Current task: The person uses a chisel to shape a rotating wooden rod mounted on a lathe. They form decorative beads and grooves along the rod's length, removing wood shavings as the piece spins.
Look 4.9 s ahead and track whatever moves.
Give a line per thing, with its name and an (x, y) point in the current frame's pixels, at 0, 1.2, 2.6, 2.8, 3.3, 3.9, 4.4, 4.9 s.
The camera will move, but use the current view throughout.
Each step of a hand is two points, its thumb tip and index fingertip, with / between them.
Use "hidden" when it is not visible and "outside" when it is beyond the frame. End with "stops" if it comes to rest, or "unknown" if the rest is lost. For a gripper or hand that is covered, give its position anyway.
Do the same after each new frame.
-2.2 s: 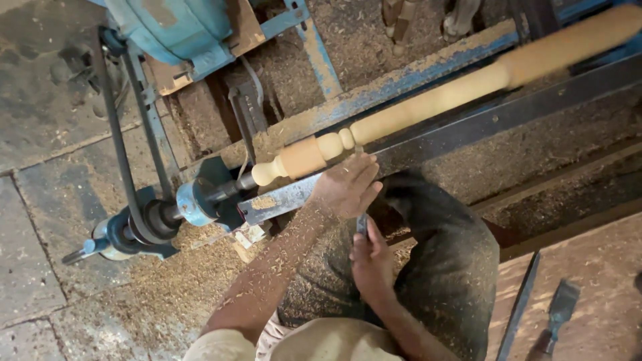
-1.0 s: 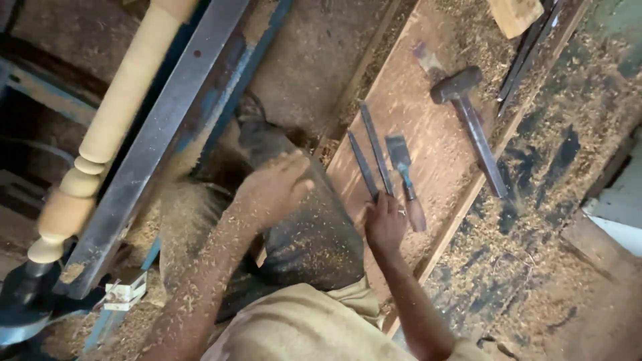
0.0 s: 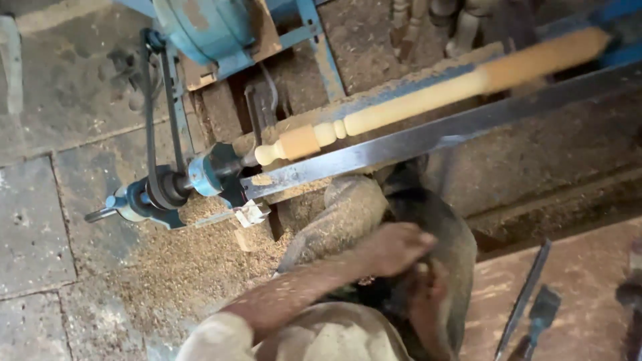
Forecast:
long flat steel chisel with rounded tip: (439, 211) (284, 143) (294, 157) (298, 159) (303, 175) (307, 165) (317, 168) (305, 165)
left hand: (425, 252)/(422, 249) (356, 193)/(362, 174) (356, 197)/(364, 175) (357, 196)/(365, 174) (352, 197)/(369, 178) (354, 197)/(365, 175) stops
right hand: (422, 268)/(423, 258) (391, 259)/(396, 235) (393, 257)/(397, 233) (398, 256)/(400, 230) (371, 264)/(380, 242) (392, 259)/(397, 233) (392, 257)/(396, 233) (379, 263)/(387, 239)

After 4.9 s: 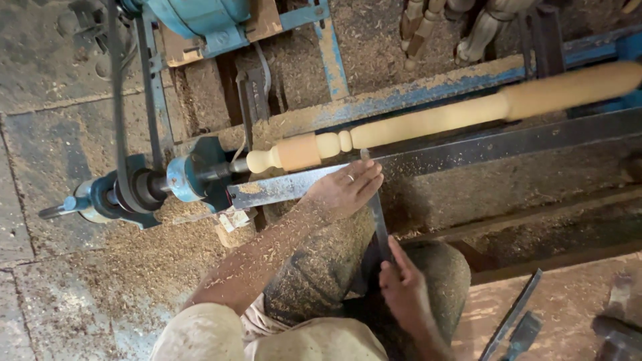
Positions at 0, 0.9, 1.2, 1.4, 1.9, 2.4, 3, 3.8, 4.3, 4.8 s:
flat steel chisel with pointed skew tip: (513, 315) (513, 315) (513, 315) (513, 315) (513, 315) (513, 315) (513, 315) (484, 275) (448, 236) (390, 174)
long flat steel chisel with rounded tip: (379, 220) (407, 215) (436, 208) (388, 222) (386, 210) (389, 208) (388, 207) hidden hidden hidden
left hand: (363, 193)/(378, 175) (395, 221)/(420, 206) (439, 244)/(429, 250) (371, 212)/(381, 199) (364, 191)/(375, 169) (368, 188)/(374, 168) (365, 186)/(373, 166) (421, 276)/(427, 254) (357, 206)/(370, 188) (358, 185)/(383, 161)
right hand: (383, 266)/(390, 239) (446, 254)/(439, 227) (439, 256)/(440, 242) (404, 261)/(401, 248) (402, 251)/(404, 226) (407, 247)/(409, 220) (405, 247)/(405, 219) (460, 333)/(456, 331) unknown

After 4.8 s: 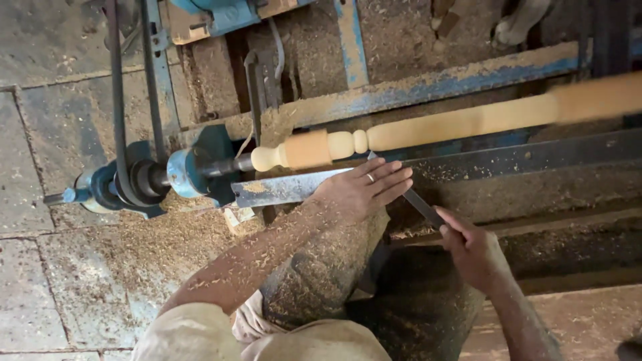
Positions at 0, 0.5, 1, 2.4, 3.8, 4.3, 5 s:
flat steel chisel with pointed skew tip: (415, 200) (418, 195) (383, 227) (392, 229) (375, 225) (362, 227) (407, 217)
left hand: (378, 200)/(408, 177) (378, 198)/(406, 172) (391, 208)/(395, 179) (393, 217)/(400, 178) (400, 204)/(395, 178) (395, 199)/(393, 178) (402, 214)/(410, 175)
right hand: (444, 228)/(440, 206) (444, 222)/(438, 201) (381, 251)/(389, 236) (400, 243)/(401, 216) (372, 245)/(382, 218) (358, 240)/(361, 225) (419, 239)/(416, 212)

